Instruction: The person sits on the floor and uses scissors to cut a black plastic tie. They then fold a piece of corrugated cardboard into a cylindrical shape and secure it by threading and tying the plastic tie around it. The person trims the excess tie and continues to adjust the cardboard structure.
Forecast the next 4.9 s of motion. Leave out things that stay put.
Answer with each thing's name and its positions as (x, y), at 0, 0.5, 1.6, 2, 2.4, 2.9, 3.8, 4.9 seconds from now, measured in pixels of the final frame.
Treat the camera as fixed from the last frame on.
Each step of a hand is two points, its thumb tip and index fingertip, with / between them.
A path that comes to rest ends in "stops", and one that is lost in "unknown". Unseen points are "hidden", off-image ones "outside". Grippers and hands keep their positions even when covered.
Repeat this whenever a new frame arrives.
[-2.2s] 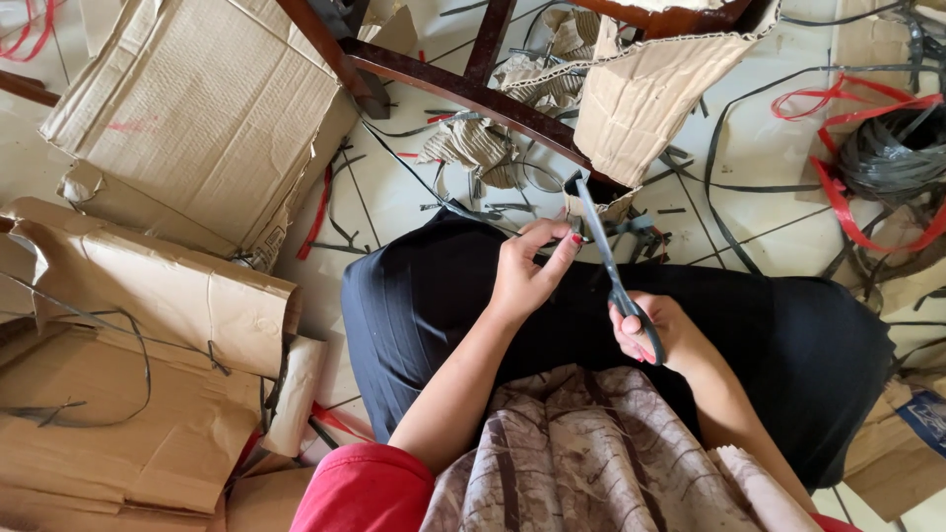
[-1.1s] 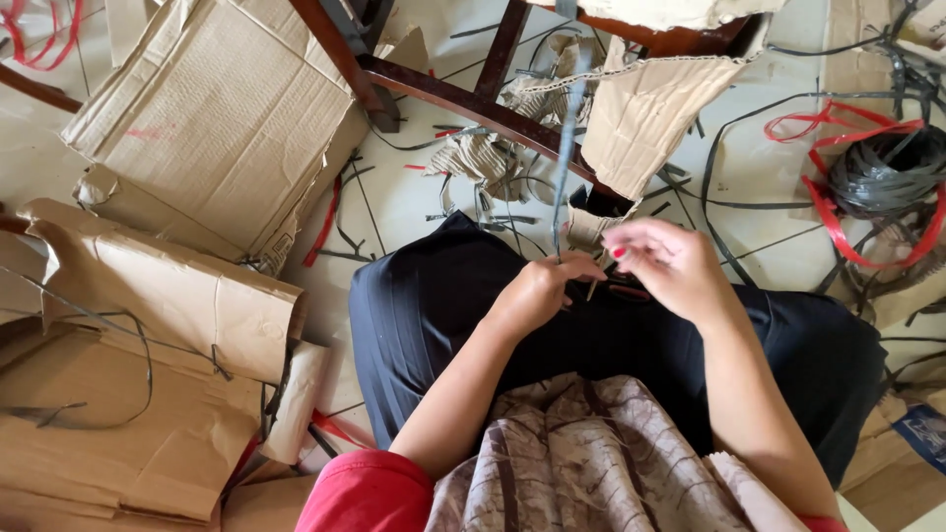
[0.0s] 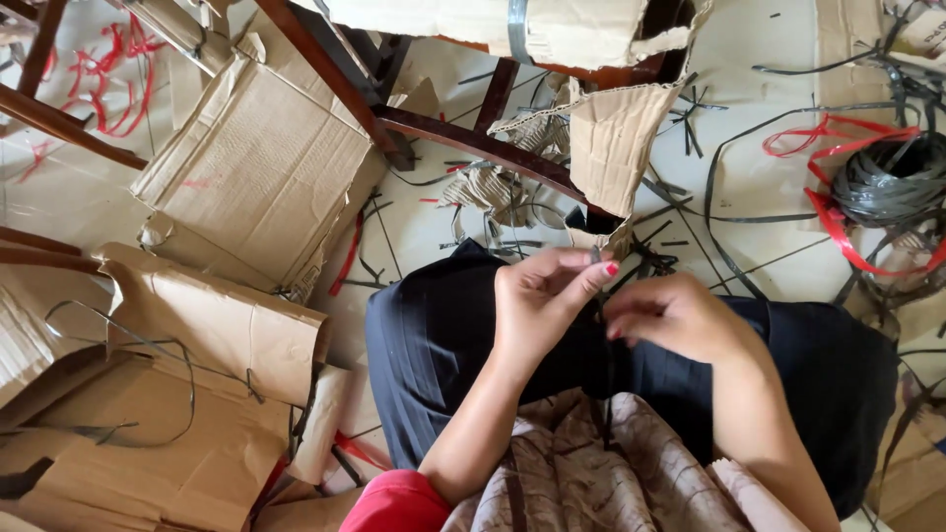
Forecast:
black plastic tie: (602, 307) (601, 335) (591, 350) (593, 355) (593, 363) (644, 328) (636, 274) (553, 281)
left hand: (611, 267)/(602, 256) (637, 272)/(637, 263) (644, 279)/(643, 268) (642, 276)/(646, 272) (643, 275)/(652, 275) (649, 279)/(649, 270) (590, 247)/(605, 253) (485, 243)/(457, 222)
right hand: (608, 324)/(608, 318) (636, 260)/(650, 244) (646, 275)/(654, 248) (650, 276)/(652, 252) (661, 275)/(657, 260) (650, 273)/(653, 267) (668, 269)/(674, 270) (692, 236)/(682, 243)

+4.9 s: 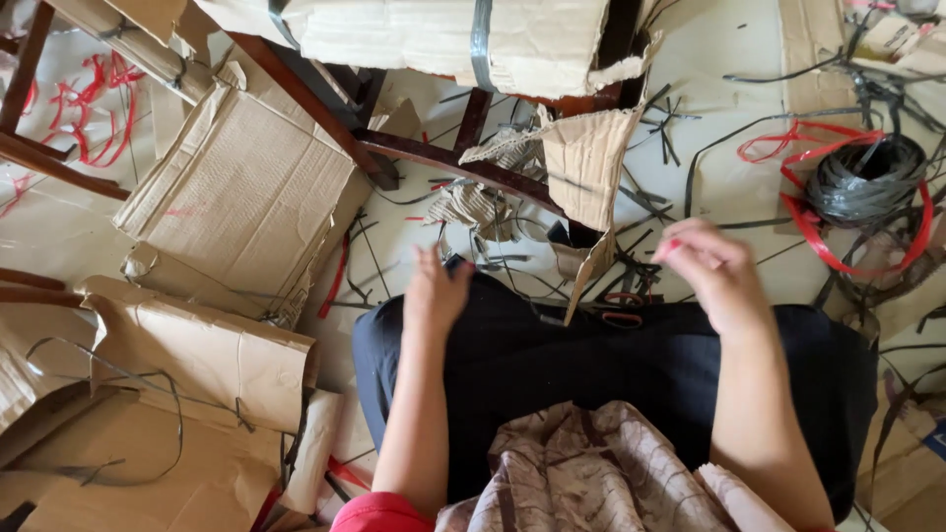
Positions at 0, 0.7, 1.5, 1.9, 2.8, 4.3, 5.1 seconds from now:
black plastic tie: (540, 300) (606, 311) (651, 139) (630, 230) (586, 190) (660, 149) (661, 145)
torn corrugated cardboard piece: (585, 167) (585, 167) (604, 157) (598, 160) (588, 148) (616, 158) (623, 141)
left hand: (471, 264)/(443, 244) (582, 296)/(579, 295) (584, 167)/(555, 122) (562, 122)/(566, 101) (527, 118)/(540, 125) (581, 123)/(588, 105) (571, 112)/(567, 99)
right hand: (671, 252)/(662, 258) (630, 337)/(621, 323) (659, 125)/(657, 107) (642, 83)/(622, 80) (666, 21)/(649, 22) (669, 49)/(655, 50) (686, 48)/(674, 46)

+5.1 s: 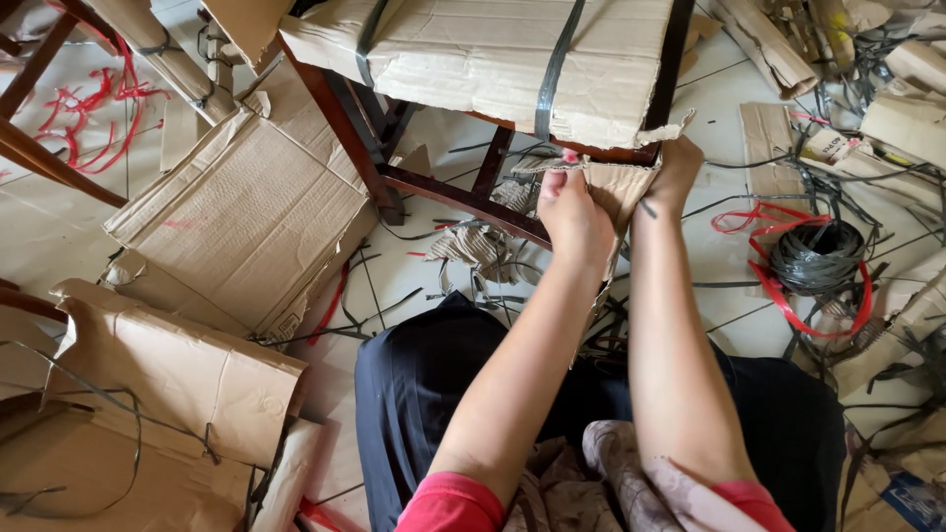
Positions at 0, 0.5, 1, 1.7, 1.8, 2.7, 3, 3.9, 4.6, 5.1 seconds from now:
black plastic tie: (647, 207) (638, 207) (626, 210) (616, 204) (609, 211) (608, 186) (605, 185) (633, 199) (631, 200) (610, 183)
torn corrugated cardboard piece: (616, 199) (606, 200) (609, 187) (603, 214) (603, 219) (599, 214) (603, 214) (607, 210) (617, 216) (617, 216)
left hand: (574, 170)/(570, 159) (564, 170)/(567, 178) (625, 207)/(620, 207) (608, 195)/(614, 192) (603, 192)/(613, 184) (613, 200)/(564, 146) (603, 188)/(592, 177) (596, 171)/(600, 159) (616, 185)/(628, 191) (615, 199)/(599, 174)
right hand: (672, 130)/(662, 127) (630, 202)/(638, 184) (620, 214)/(636, 193) (633, 208)/(612, 206) (622, 201)/(601, 203) (619, 180)/(618, 196) (619, 181)/(621, 202) (693, 195)/(683, 204) (632, 193)/(636, 206) (626, 178)/(625, 186)

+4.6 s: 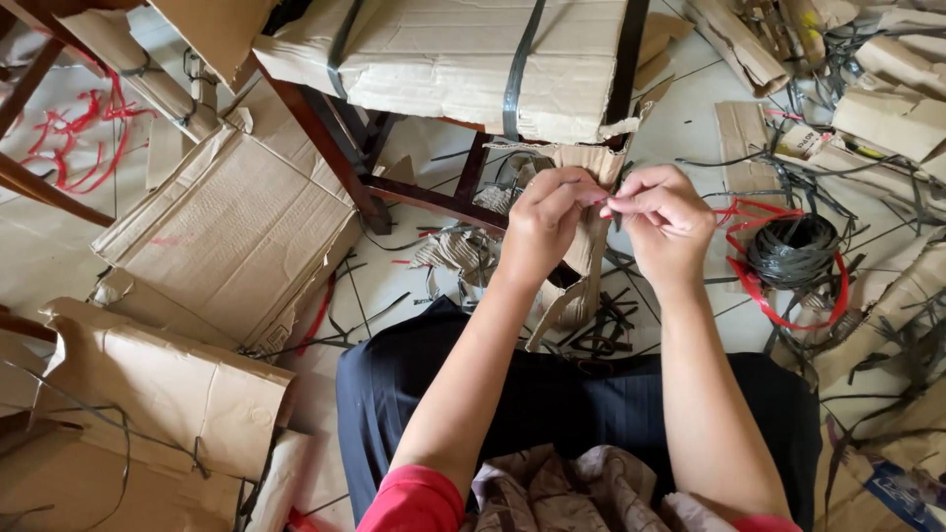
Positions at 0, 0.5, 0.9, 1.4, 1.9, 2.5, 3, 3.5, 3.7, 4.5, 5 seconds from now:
black plastic tie: (608, 201) (586, 185) (587, 191) (585, 190) (580, 194) (590, 188) (593, 198) (594, 202) (594, 199) (601, 209) (601, 211)
left hand: (592, 186)/(604, 192) (592, 200)/(575, 177) (583, 197)/(552, 205) (587, 196)/(583, 192) (579, 204)/(572, 192) (562, 191)/(563, 184) (572, 184)/(575, 194) (571, 191)/(576, 210) (568, 201)/(579, 216) (597, 213)/(602, 209) (586, 203)/(583, 218)
right hand: (608, 194)/(613, 206) (600, 179)/(600, 187) (597, 183)/(604, 194) (603, 192)/(596, 194) (596, 191)/(598, 196) (639, 177)/(639, 184) (602, 198)/(612, 210) (612, 216)/(621, 213) (605, 214)/(612, 209) (595, 219)/(612, 230) (625, 202)/(635, 216)

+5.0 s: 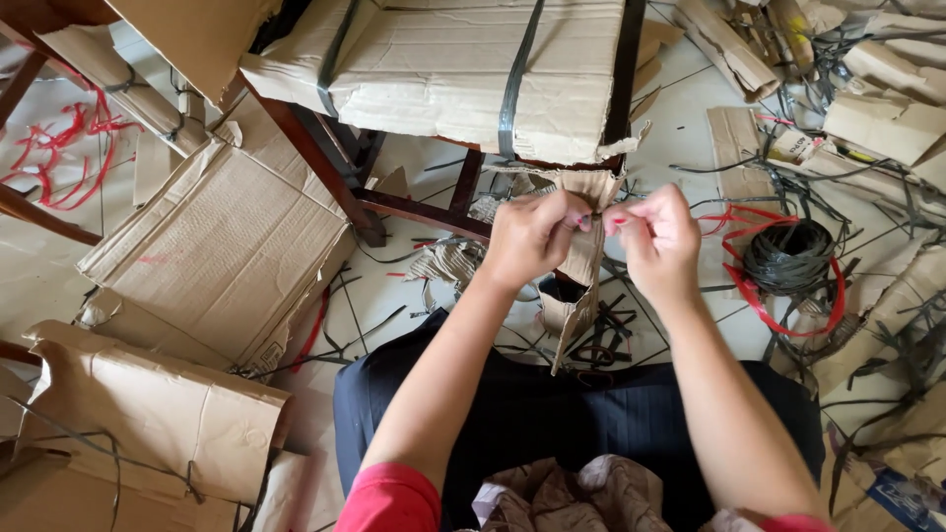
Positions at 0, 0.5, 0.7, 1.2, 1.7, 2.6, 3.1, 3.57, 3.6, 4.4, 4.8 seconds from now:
black plastic tie: (596, 216) (594, 212) (585, 214) (589, 195) stops
left hand: (580, 207)/(578, 223) (586, 206)/(590, 208) (588, 215)/(596, 216) (587, 202)/(592, 202) (582, 228)/(551, 190) (586, 213)/(583, 214) (578, 211)/(590, 212) (575, 203)/(586, 206) (572, 203)/(581, 205) (562, 193)/(567, 195) (564, 218)/(561, 216)
right hand: (620, 206)/(630, 220) (597, 227)/(606, 241) (583, 208)/(588, 223) (599, 209)/(589, 212) (613, 209)/(598, 209) (604, 207)/(597, 219) (596, 207)/(591, 208) (624, 195)/(625, 210) (622, 195)/(624, 210) (614, 205)/(612, 199) (632, 304)/(632, 300)

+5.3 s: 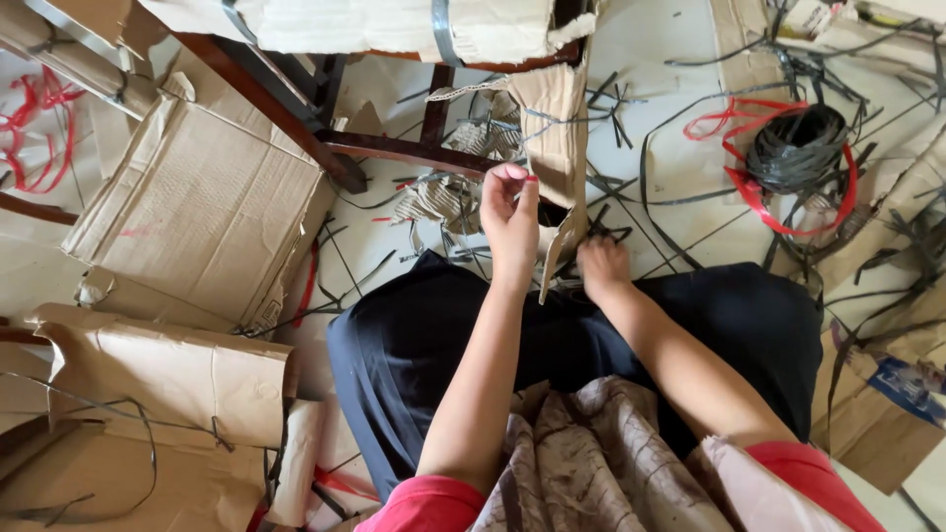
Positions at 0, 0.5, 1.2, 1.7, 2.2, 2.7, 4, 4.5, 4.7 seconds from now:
black-handled scissors: hidden (619, 255) (679, 239) (665, 237) (655, 239) (632, 248) (607, 214) (613, 211) (605, 207)
black plastic tie: (550, 121) (544, 115) (567, 110) (570, 119) (553, 120) (548, 123) stops
left hand: (531, 178)/(523, 176) (521, 164)/(511, 158) (564, 122)/(559, 120) (569, 128)/(574, 126) (556, 158)/(561, 154) (547, 152)/(542, 156) (525, 166)/(531, 171) (520, 173)/(532, 169) (522, 165)/(527, 165)
right hand: (589, 262)/(592, 268) (638, 276)/(647, 267) (695, 282)/(700, 289) (677, 277)/(663, 294) (680, 293)/(652, 296) (660, 307)/(634, 301) (637, 264)/(643, 260) (643, 239)/(643, 254) (630, 239)/(630, 253)

